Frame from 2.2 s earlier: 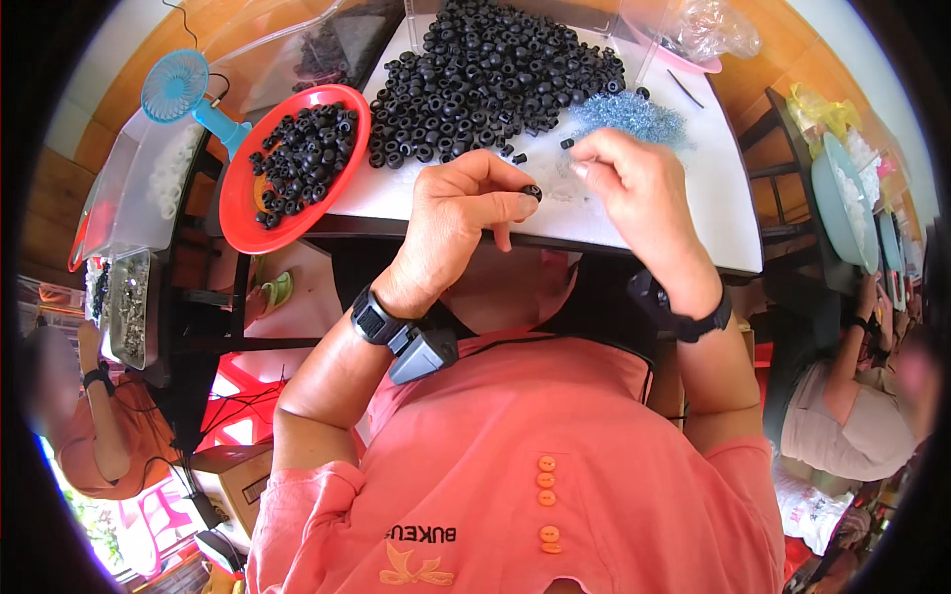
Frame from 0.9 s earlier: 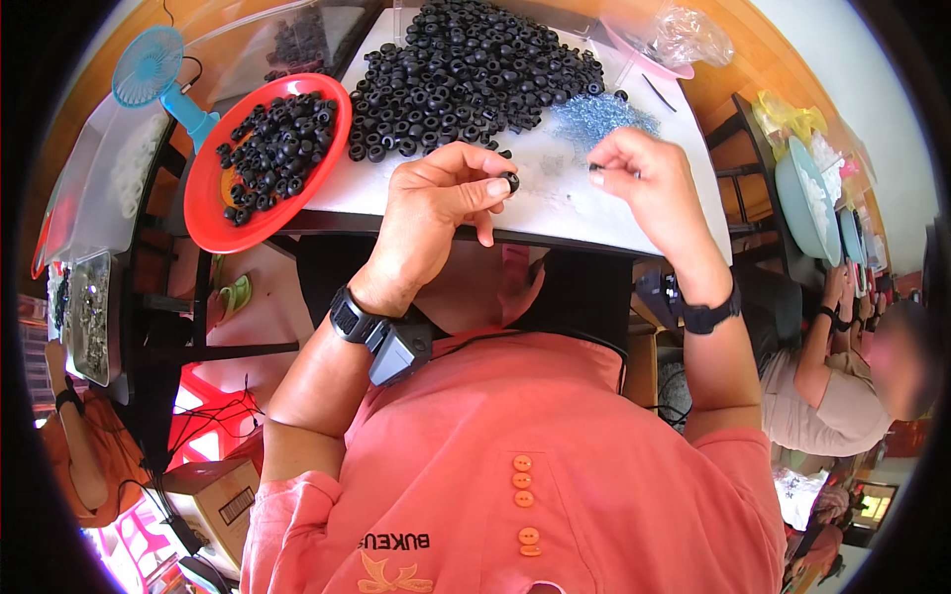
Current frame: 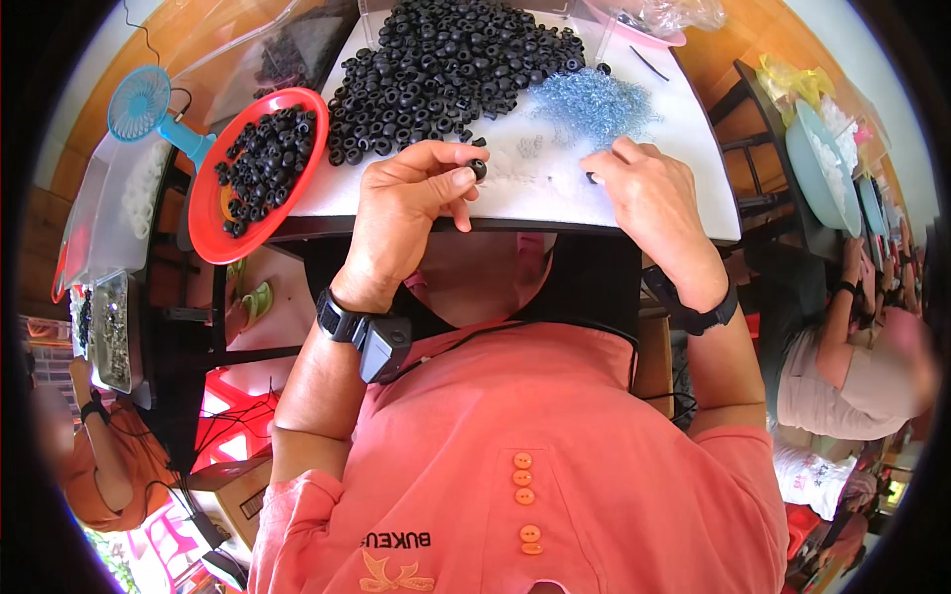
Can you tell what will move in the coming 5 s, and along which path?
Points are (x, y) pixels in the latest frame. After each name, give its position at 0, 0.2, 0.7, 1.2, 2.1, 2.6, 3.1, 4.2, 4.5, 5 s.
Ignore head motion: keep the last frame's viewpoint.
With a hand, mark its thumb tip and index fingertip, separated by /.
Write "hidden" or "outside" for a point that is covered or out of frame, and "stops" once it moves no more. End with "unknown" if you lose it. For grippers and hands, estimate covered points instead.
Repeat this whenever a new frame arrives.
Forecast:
black round bead: (477, 169) (479, 169) (479, 171) (489, 169) (501, 178) (494, 175) (498, 178) (492, 177) (500, 172) (503, 184)
small black tube insert: (591, 177) (590, 180) (588, 178) (584, 177) (506, 163) (499, 166) (504, 166) (495, 169) (503, 164) (506, 175)
left hand: (471, 172)/(482, 156) (469, 171)/(482, 155) (473, 171)/(485, 158) (481, 170)/(490, 158) (494, 177)/(500, 166) (486, 173)/(494, 165) (489, 178)/(495, 169) (486, 172)/(494, 164) (489, 168)/(499, 169) (495, 180)/(498, 190)
right hand: (615, 174)/(598, 169) (610, 184)/(607, 180) (598, 182)/(606, 177) (591, 182)/(598, 177) (515, 160)/(522, 153) (502, 165)/(514, 167) (515, 165)/(521, 161) (494, 205)/(507, 180) (501, 175)/(513, 161) (496, 197)/(516, 173)

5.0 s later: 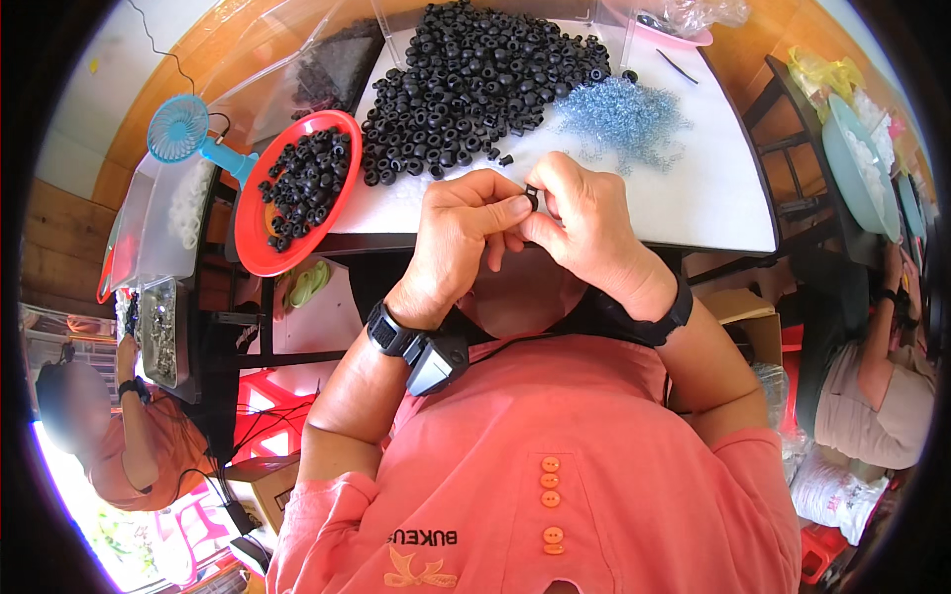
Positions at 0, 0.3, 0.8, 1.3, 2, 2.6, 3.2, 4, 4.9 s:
black round bead: hidden hidden hidden hidden hidden hidden hidden (510, 209) (460, 176)
tiny clear plastic piece: hidden hidden hidden hidden hidden (534, 207) (542, 193) (509, 202) hidden
left hand: (522, 197)/(527, 206) (525, 198)/(527, 208) (529, 212)/(529, 216) (326, 155)/(318, 133) (511, 152)/(515, 147) (522, 202)/(532, 211) (457, 158)/(459, 143) (505, 207)/(508, 197) (446, 177)/(460, 166)
right hand: (525, 213)/(541, 190) (523, 210)/(541, 189) (522, 221)/(539, 201) (604, 158)/(615, 162) (597, 172)/(609, 177) (541, 218)/(543, 202) (545, 199)/(554, 191) (517, 207)/(525, 200) (532, 156)/(530, 151)

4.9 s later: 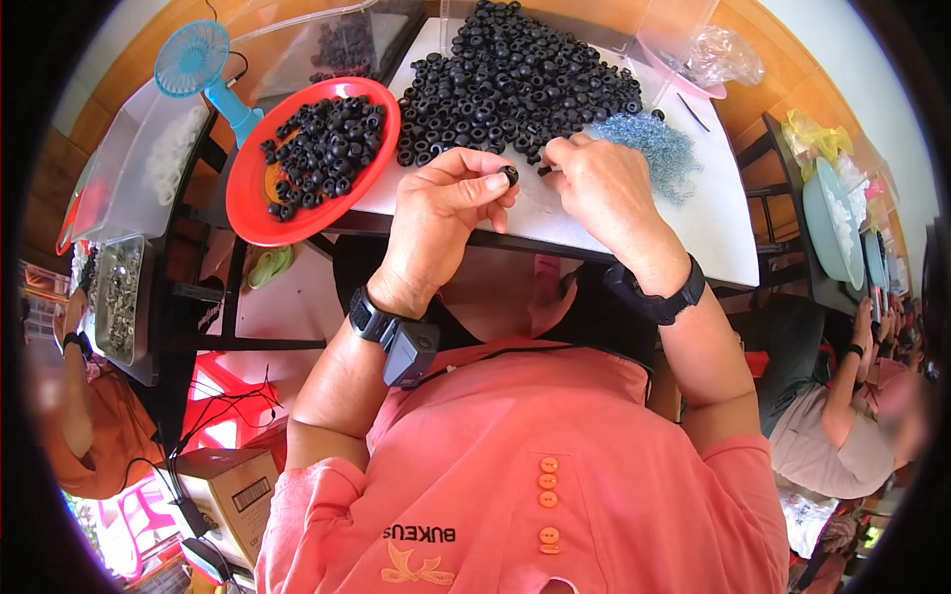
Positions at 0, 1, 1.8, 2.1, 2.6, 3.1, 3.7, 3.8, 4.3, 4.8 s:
black round bead: (508, 175) hidden (528, 166) (529, 167) (540, 178) (536, 184) (536, 185) (535, 186) (537, 190) (540, 194)
right hand: (565, 170)/(564, 165) (573, 176)/(571, 173) (563, 178)/(564, 171) (552, 160)/(553, 150) (547, 167)/(543, 160) (540, 162)/(541, 166) (541, 172)/(549, 176) (545, 177)/(551, 175) (550, 195)/(561, 186) (553, 195)/(560, 189)

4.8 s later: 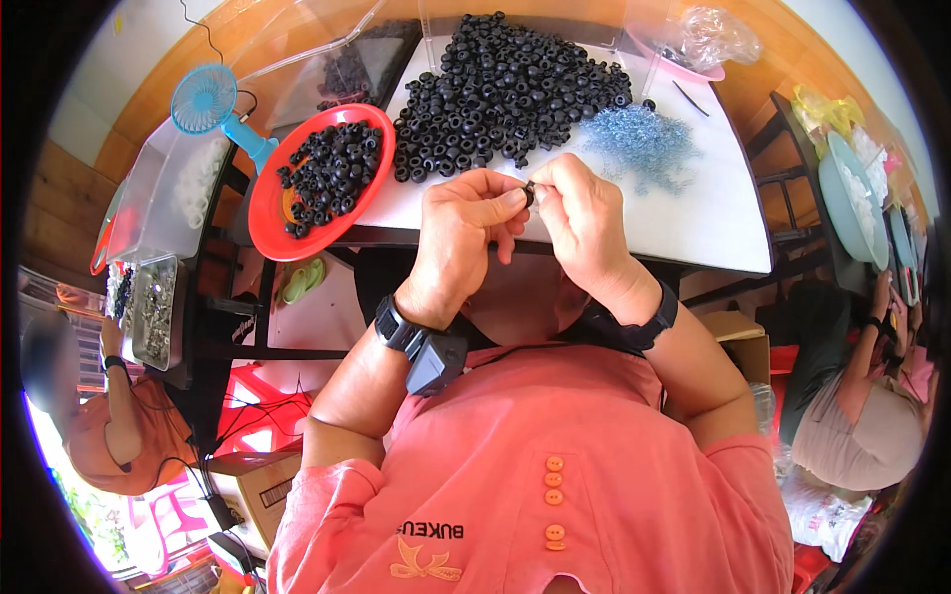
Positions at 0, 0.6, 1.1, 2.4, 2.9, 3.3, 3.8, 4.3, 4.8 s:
black round bead: (528, 196) (545, 218) (563, 229) hidden hidden hidden hidden hidden hidden
small black tube insert: (530, 186) (549, 207) (566, 220) hidden hidden hidden hidden hidden hidden
tiny clear plastic piece: hidden hidden hidden hidden hidden hidden (594, 208) (576, 197) (570, 202)
left hand: (521, 190)/(523, 191) (536, 205)/(543, 209) (555, 219)/(561, 239) (564, 164)/(567, 159) (546, 174)/(552, 166) (551, 161)/(554, 154) (584, 195)/(591, 215) (470, 188)/(465, 184) (466, 181)/(459, 174)
right hand: (540, 196)/(544, 189) (548, 237)/(563, 222) (556, 239)/(577, 220) (632, 181)/(637, 183) (628, 181)/(636, 184) (625, 183)/(633, 185) (598, 215)/(604, 205) (581, 203)/(586, 197) (577, 209)/(582, 203)

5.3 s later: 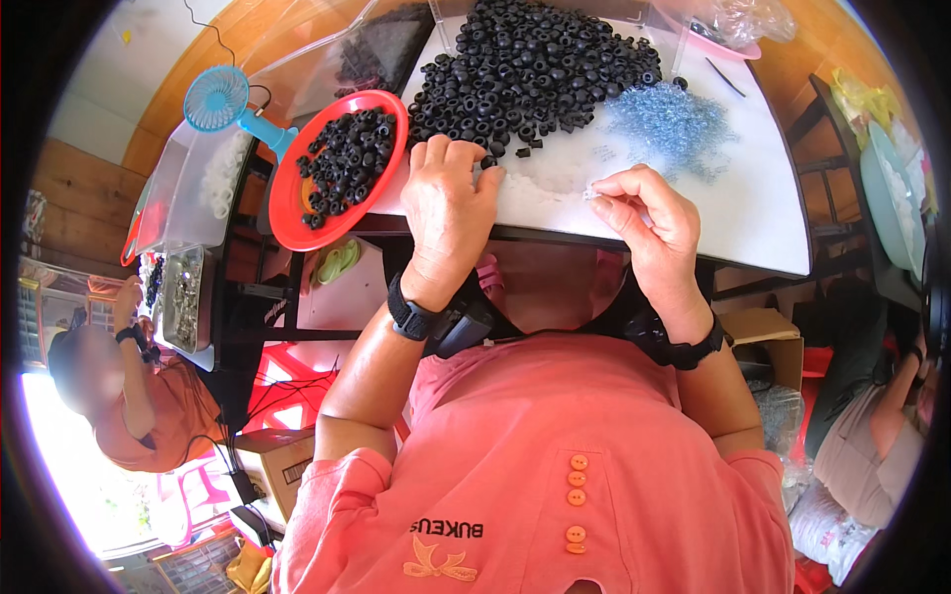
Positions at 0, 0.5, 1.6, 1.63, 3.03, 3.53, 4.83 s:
black round bead: (487, 162) (497, 169) (525, 183) (524, 183) (491, 163) (540, 140) (557, 172)
small black tube insert: (523, 151) (523, 151) (523, 151) (523, 151) (542, 196) hidden (566, 159)
left hand: (490, 172)/(476, 157) (497, 177)/(495, 162) (525, 196)/(532, 178) (524, 195)/(532, 177) (482, 164)/(493, 150) (525, 138)/(540, 130) (552, 174)/(559, 165)
right hand: (596, 201)/(604, 194) (596, 201)/(605, 195) (540, 188)/(531, 179) (538, 189)/(528, 179) (561, 196)/(558, 184) (519, 229)/(528, 222) (582, 164)/(581, 151)

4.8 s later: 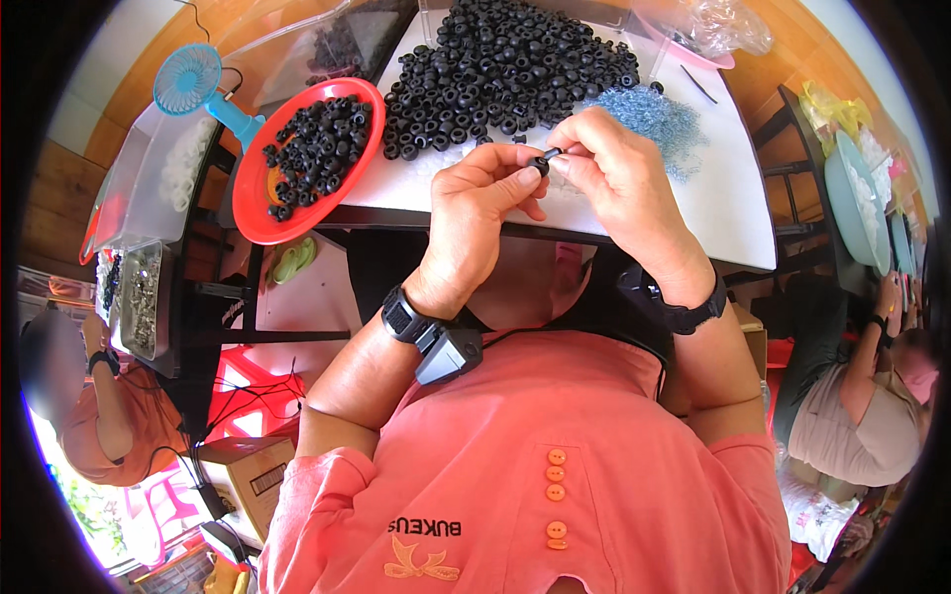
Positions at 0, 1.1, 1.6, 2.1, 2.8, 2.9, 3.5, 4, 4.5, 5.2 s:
black round bead: (538, 166) (543, 180) (544, 184) (540, 186) (541, 195) (548, 199) (553, 224) (541, 213) hidden hidden
small black tube insert: (551, 153) (553, 169) (552, 173) (550, 175) (551, 185) (556, 189) (557, 214) (546, 203) hidden hidden
left hand: (534, 167)/(540, 159) (539, 179)/(542, 176) (537, 183)/(541, 175) (535, 180)/(538, 175) (532, 187)/(541, 182) (534, 188)/(542, 183) (549, 220)/(552, 232) (504, 212)/(502, 199) (533, 216)/(548, 195) (538, 210)/(547, 194)
right hand: (565, 159)/(566, 146) (567, 179)/(568, 171) (562, 183)/(565, 176) (567, 170)/(567, 172) (553, 218)/(562, 200) (547, 214)/(562, 194) (541, 235)/(564, 213) (535, 222)/(556, 199) (555, 209)/(552, 200) (563, 201)/(567, 201)

